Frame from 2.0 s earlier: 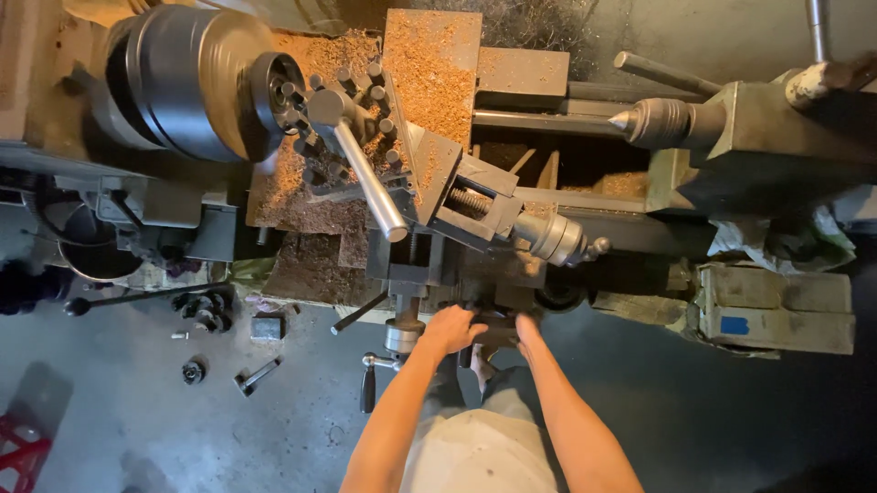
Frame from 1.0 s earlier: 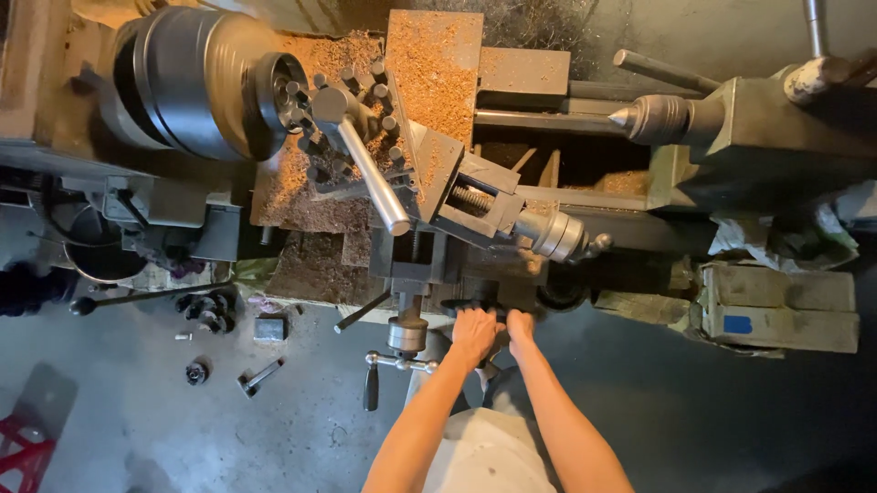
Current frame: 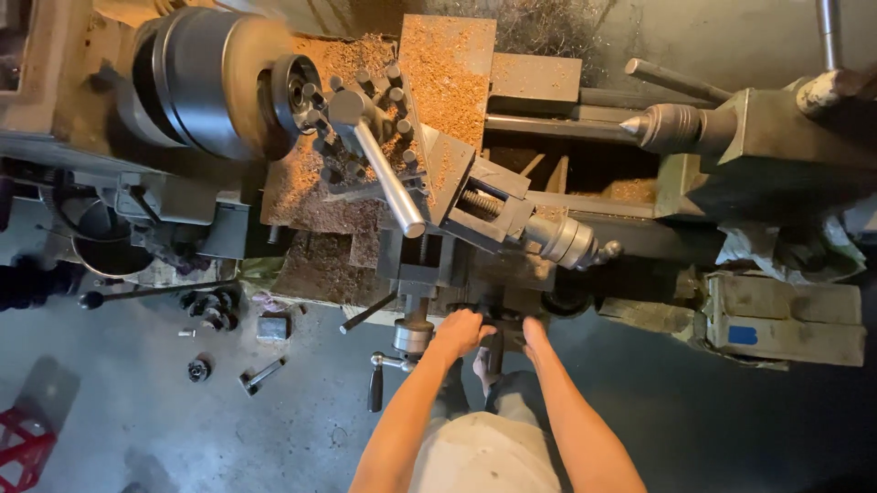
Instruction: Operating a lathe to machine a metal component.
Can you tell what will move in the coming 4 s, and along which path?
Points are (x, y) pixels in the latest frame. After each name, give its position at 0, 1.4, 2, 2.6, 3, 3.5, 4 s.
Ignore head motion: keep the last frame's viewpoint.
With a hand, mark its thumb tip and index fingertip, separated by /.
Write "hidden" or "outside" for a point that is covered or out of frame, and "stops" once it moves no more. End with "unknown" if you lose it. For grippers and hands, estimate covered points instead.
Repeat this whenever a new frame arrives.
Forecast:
left hand: (494, 331)/(474, 329) (511, 328)/(496, 320) (491, 329)/(470, 323) (505, 330)/(478, 327) (510, 329)/(486, 325) (514, 331)/(494, 324) (488, 329)/(467, 322)

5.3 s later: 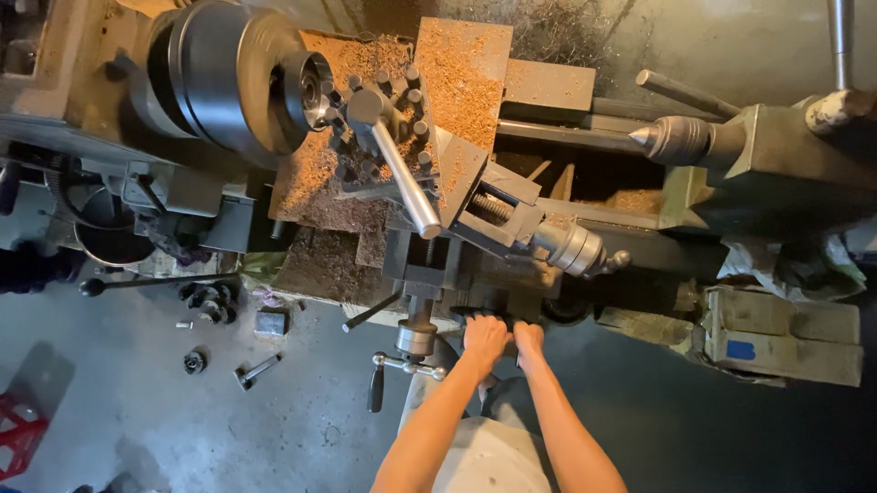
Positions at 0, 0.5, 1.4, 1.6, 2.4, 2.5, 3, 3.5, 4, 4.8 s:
black carriage handwheel: (499, 318) (497, 320) (516, 333) (526, 338) (554, 330) (576, 339) stops
small black switch lever: (152, 194) (152, 194) (152, 194) hidden hidden hidden (179, 209) (158, 216) stops
left hand: (513, 338)/(494, 331) (513, 339)/(500, 331) (501, 374)/(500, 349) (503, 371)/(501, 345) (529, 378)/(532, 357) (515, 379)/(519, 357) (200, 212)/(162, 209) (199, 247)/(191, 233) (385, 295)/(390, 279) (169, 62)/(179, 59)
right hand: (518, 323)/(516, 329) (522, 324)/(513, 327) (621, 342)/(605, 334) (763, 274)/(731, 281) (527, 358)/(529, 362) (505, 355)/(508, 353) (676, 353)/(667, 346) (506, 179)/(525, 157) (493, 188)/(508, 175) (485, 190)/(508, 179)

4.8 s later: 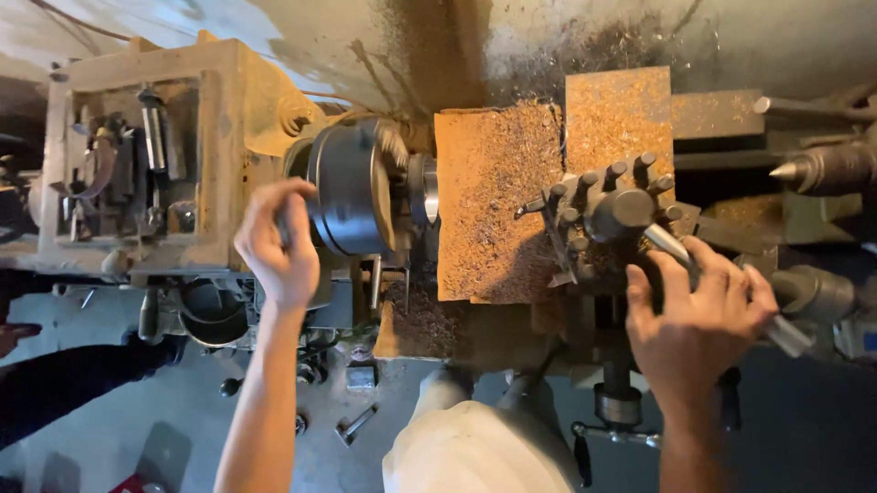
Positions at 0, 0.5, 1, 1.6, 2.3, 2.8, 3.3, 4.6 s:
round steel lathe chuck: (356, 188) (357, 183) (356, 180) (354, 184) (345, 197) (346, 199) (354, 189) (356, 168)
left hand: (300, 193)/(308, 188) (312, 154)/(305, 133) (314, 160)/(309, 139) (318, 154)/(311, 131) (328, 151)/(324, 134) (331, 158)/(329, 142) (334, 154)/(334, 140) (317, 187)/(325, 164)
right hand: (633, 272)/(656, 258) (455, 271)/(453, 268) (430, 213)/(445, 198) (471, 274)/(473, 267) (500, 207)/(510, 214) (557, 155)/(570, 154) (486, 242)/(491, 244) (565, 112)/(560, 103)

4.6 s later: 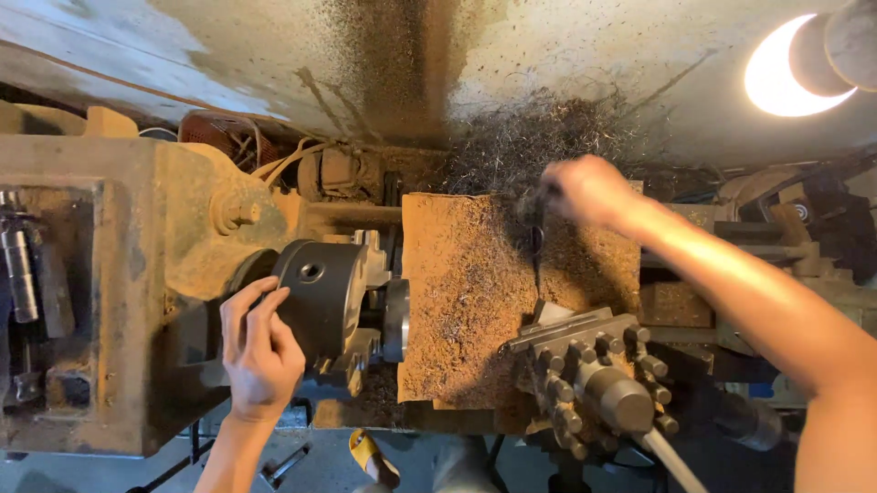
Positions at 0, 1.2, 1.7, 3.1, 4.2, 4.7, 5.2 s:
black carriage handwheel: (635, 447) (635, 447) hidden (584, 429) (551, 418) (525, 396) (532, 411)
round steel lathe chuck: (326, 301) (300, 359) (331, 398) stops
small black switch lever: (185, 441) (185, 441) (212, 385) (188, 458) stops
left hand: (269, 313)/(282, 289) (302, 319)/(290, 312) (227, 389)/(215, 396) outside/(499, 489) outside/(439, 484) outside (551, 424)/(536, 427)
right hand: (558, 197)/(552, 185) (466, 362)/(470, 303) outside (563, 456)/(549, 460) (544, 451)/(534, 457) (540, 413)/(544, 412) (557, 434)/(559, 433)

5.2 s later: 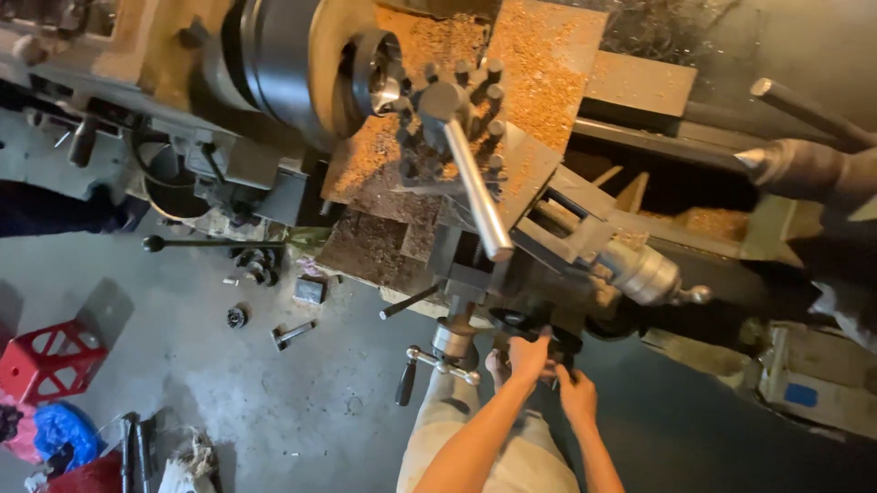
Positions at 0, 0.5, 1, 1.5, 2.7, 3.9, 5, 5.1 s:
left hand: (547, 329)/(534, 339) (529, 325)/(533, 339) (525, 320)/(531, 332) (524, 312)/(526, 325) (539, 320)/(532, 326) (528, 314)/(523, 316) stops
right hand: (559, 364)/(565, 373) (572, 346)/(587, 339) (557, 345)/(563, 334) (554, 340)/(564, 338) (543, 333)/(560, 331) (554, 341)/(564, 335) (541, 338)/(567, 340) (542, 341)/(567, 338)

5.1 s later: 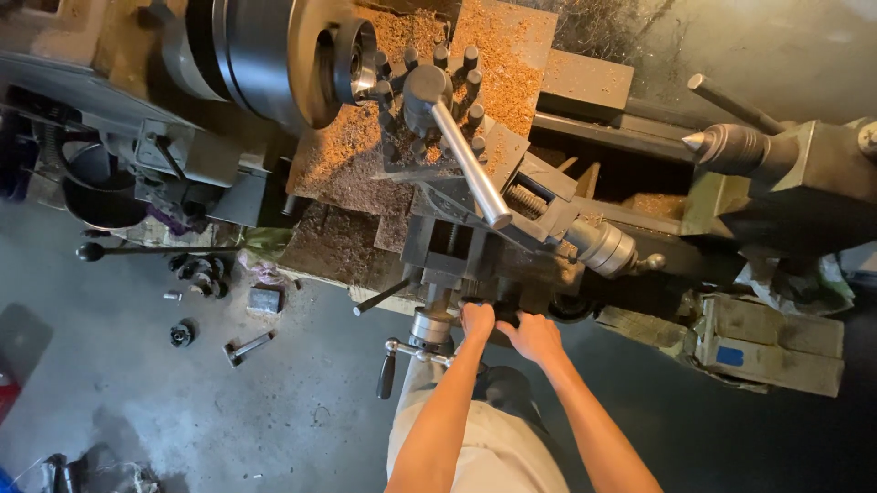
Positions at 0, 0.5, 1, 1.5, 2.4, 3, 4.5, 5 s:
left hand: (484, 303)/(479, 305) (478, 301)/(473, 298) (499, 306)/(464, 302) (502, 302)/(486, 311) (483, 300)/(488, 309) (495, 303)/(487, 308) (488, 299)/(491, 305) (483, 282)/(493, 299)
right hand: (499, 325)/(521, 322) (515, 327)/(527, 321) (504, 320)/(518, 314) (501, 316)/(519, 317) (511, 325)/(520, 322) (501, 319)/(524, 319) (514, 320)/(528, 304) (517, 320)/(531, 303)

